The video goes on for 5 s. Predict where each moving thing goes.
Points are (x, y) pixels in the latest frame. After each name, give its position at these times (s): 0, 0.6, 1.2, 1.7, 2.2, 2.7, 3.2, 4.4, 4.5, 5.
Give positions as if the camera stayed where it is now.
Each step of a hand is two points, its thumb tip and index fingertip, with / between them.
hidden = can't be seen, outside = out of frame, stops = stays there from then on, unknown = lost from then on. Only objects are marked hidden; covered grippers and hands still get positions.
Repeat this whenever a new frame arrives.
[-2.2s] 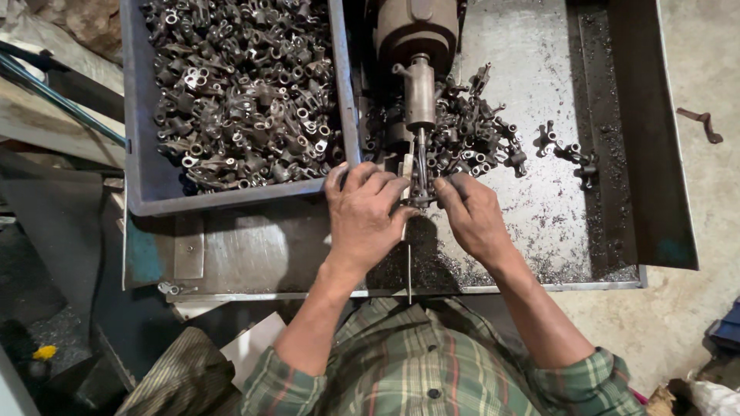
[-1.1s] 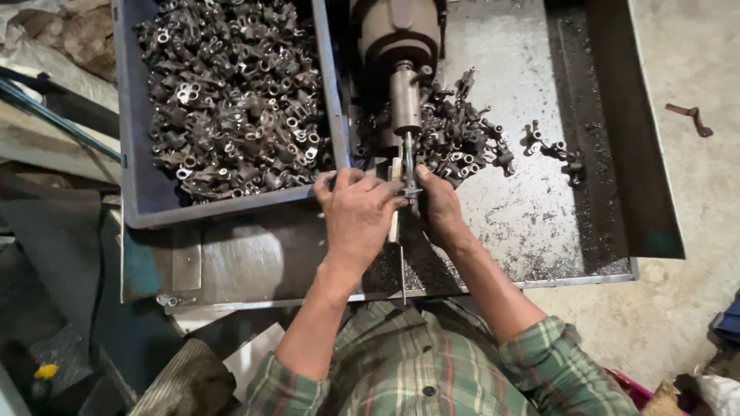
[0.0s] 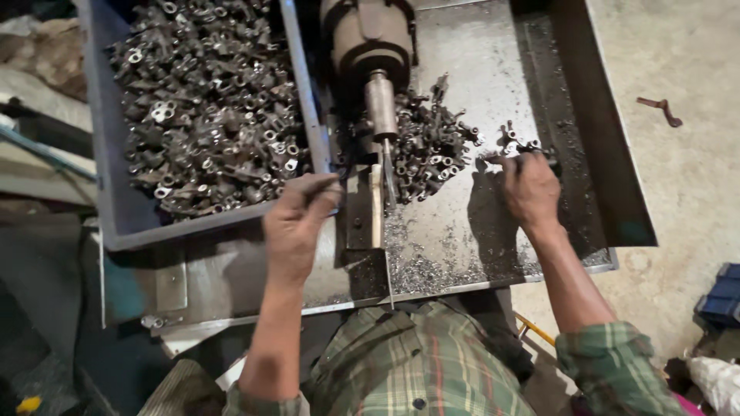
metal rocker arm: (497, 161) (398, 218) (398, 215) (393, 204) (393, 197) (387, 197) (355, 204) hidden hidden hidden
metal rocker arm: (530, 149) (530, 149) (530, 149) (530, 149) (530, 149) (530, 149) (530, 149) (393, 217) (394, 214) (395, 207)
left hand: (334, 198)/(330, 179) (392, 237)/(379, 195) (390, 232)/(380, 201) (383, 215)/(375, 188) (383, 206)/(382, 191) (380, 208)/(377, 190) (334, 225)/(337, 213) (387, 228)/(377, 200) (387, 224)/(378, 200) (385, 212)/(380, 191)
right hand: (498, 154)/(510, 160) (419, 199)/(425, 214) (417, 195)/(426, 212) (410, 190)/(417, 201) (406, 175)/(393, 196) (397, 175)/(384, 196) (446, 195)/(447, 203) (411, 218)/(405, 207) (412, 216)/(406, 205) (404, 201)/(407, 195)

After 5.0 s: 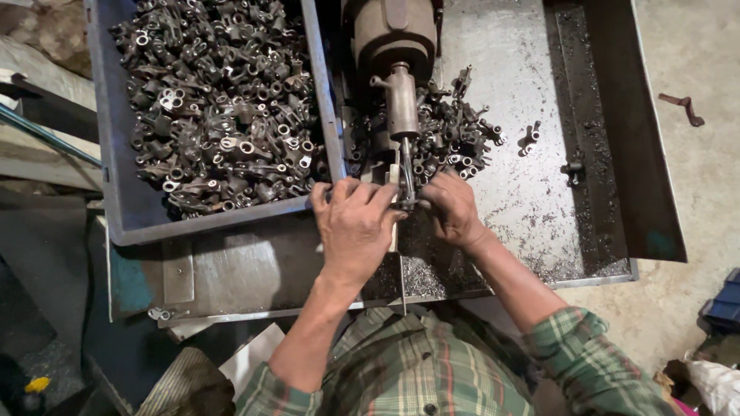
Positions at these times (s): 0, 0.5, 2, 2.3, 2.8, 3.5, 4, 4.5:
metal rocker arm: (573, 170) (573, 170) (528, 183) (423, 228) (413, 217) (396, 193) (381, 190) (375, 197)
left hand: (399, 211)/(395, 189) (398, 206)/(398, 190) (382, 214)/(373, 191) (406, 232)/(392, 195) (406, 230)/(395, 203) (389, 201)/(383, 178) (377, 180)/(381, 165) (363, 197)/(363, 170)
right hand: (418, 199)/(422, 193) (420, 191)/(417, 180) (516, 178)/(519, 175) (457, 231)/(446, 223) (440, 215)/(439, 209) (417, 196)/(413, 192) (383, 185)/(385, 181) (379, 197)/(374, 186)

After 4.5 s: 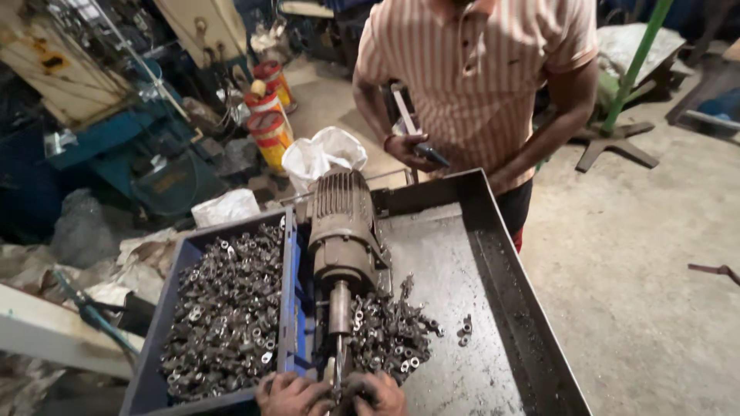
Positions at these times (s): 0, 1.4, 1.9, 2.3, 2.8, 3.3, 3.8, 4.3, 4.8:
metal rocker arm: (465, 330) (465, 330) (436, 361) (355, 414) outside hidden hidden hidden hidden
left hand: (335, 394)/(335, 368) (292, 374)/(294, 365) outside/(333, 390) outside/(338, 389) outside/(349, 379) (366, 389)/(375, 368) (366, 392)/(376, 373) (374, 396)/(384, 379) (370, 377)/(378, 361)
right hand: (351, 394)/(345, 383) (460, 320)/(498, 317) (447, 355)/(446, 347) (390, 409)/(386, 400) outside/(357, 412) outside/(374, 410) outside/(376, 400) (386, 406)/(375, 399) (364, 392)/(374, 402)

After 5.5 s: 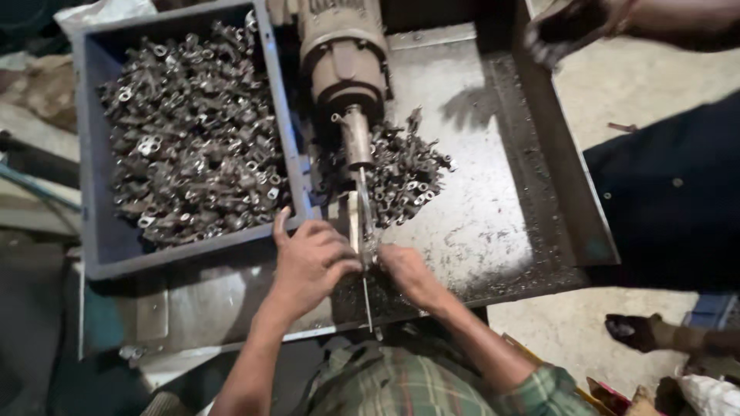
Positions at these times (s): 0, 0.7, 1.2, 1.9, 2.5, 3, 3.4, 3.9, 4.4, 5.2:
metal rocker arm: hidden (389, 232) (364, 238) (360, 227) (358, 217) (370, 213) (371, 253) hidden hidden hidden
metal rocker arm: hidden hidden hidden hidden hidden hidden hidden (417, 199) (376, 237) (369, 216)
left hand: (352, 263)/(349, 257) (365, 256)/(351, 232) (344, 255)/(347, 237) (362, 226)/(371, 214) (343, 233)/(345, 219) (362, 225)/(358, 215) (349, 253)/(350, 244) (358, 236)/(345, 219) (365, 247)/(361, 238) (356, 226)/(357, 219)
right hand: (380, 239)/(378, 255) (411, 225)/(408, 212) (378, 243)/(374, 230) (355, 210)/(358, 235) (369, 192)/(350, 213) (379, 180)/(362, 204) (395, 222)/(379, 251) (414, 207)/(414, 195) (391, 235)/(390, 222) (379, 192)/(369, 221)

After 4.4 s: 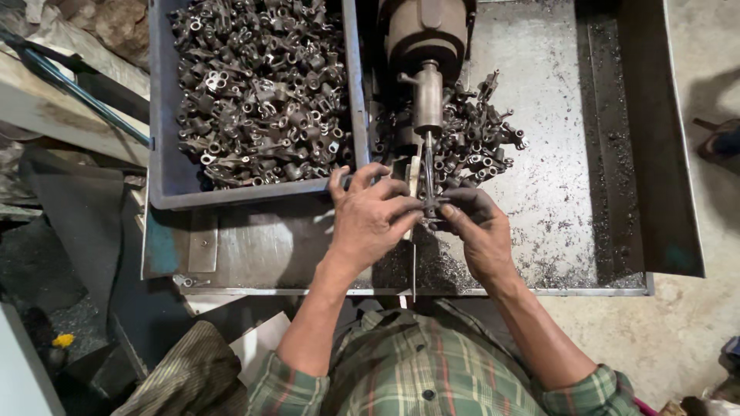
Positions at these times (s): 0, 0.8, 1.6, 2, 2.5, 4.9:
metal rocker arm: (431, 209) (426, 186) (426, 189) (302, 123) hidden hidden
pile of metal rocker arms: (474, 135) (474, 135) (474, 135) (471, 125) (477, 129) (504, 160)
left hand: (420, 217)/(416, 208) (412, 194)/(415, 186) (418, 201)/(418, 197) (308, 151)/(312, 146) (315, 125)/(297, 117) (376, 141)/(357, 138)
right hand: (447, 209)/(446, 195) (439, 162)/(423, 191) (441, 175)/(428, 208) (453, 157)/(464, 132) (416, 137)/(429, 101) (466, 135)/(462, 124)

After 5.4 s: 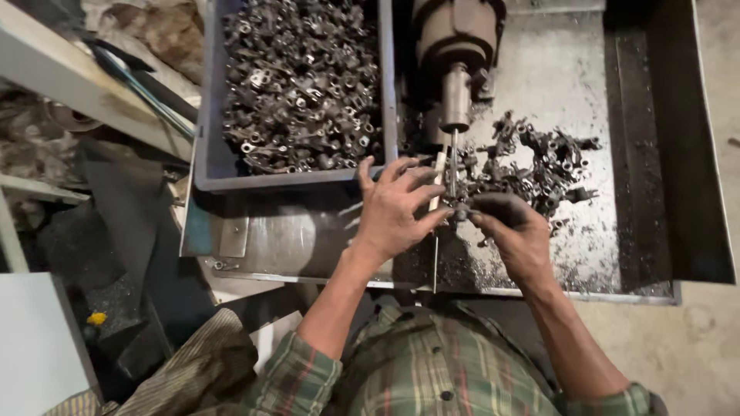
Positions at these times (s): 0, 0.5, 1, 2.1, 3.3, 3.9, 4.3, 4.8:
metal rocker arm: (459, 210) (456, 199) (455, 188) (360, 148) hidden hidden hidden hidden
metal rocker arm: hidden hidden hidden (528, 213) (451, 209) (452, 193) (457, 186) (416, 154)
left hand: (445, 211)/(439, 194) (442, 203)/(441, 195) (440, 191)/(441, 182) (357, 155)/(359, 144) (442, 218)/(435, 189) (443, 198)/(440, 181) (444, 191)/(442, 178) (391, 167)/(396, 161)
right hand: (478, 219)/(479, 200) (473, 201)/(472, 188) (471, 189)/(474, 171) (517, 221)/(531, 197) (468, 206)/(465, 199) (473, 187)/(470, 186) (475, 176)/(468, 175) (501, 199)/(497, 193)

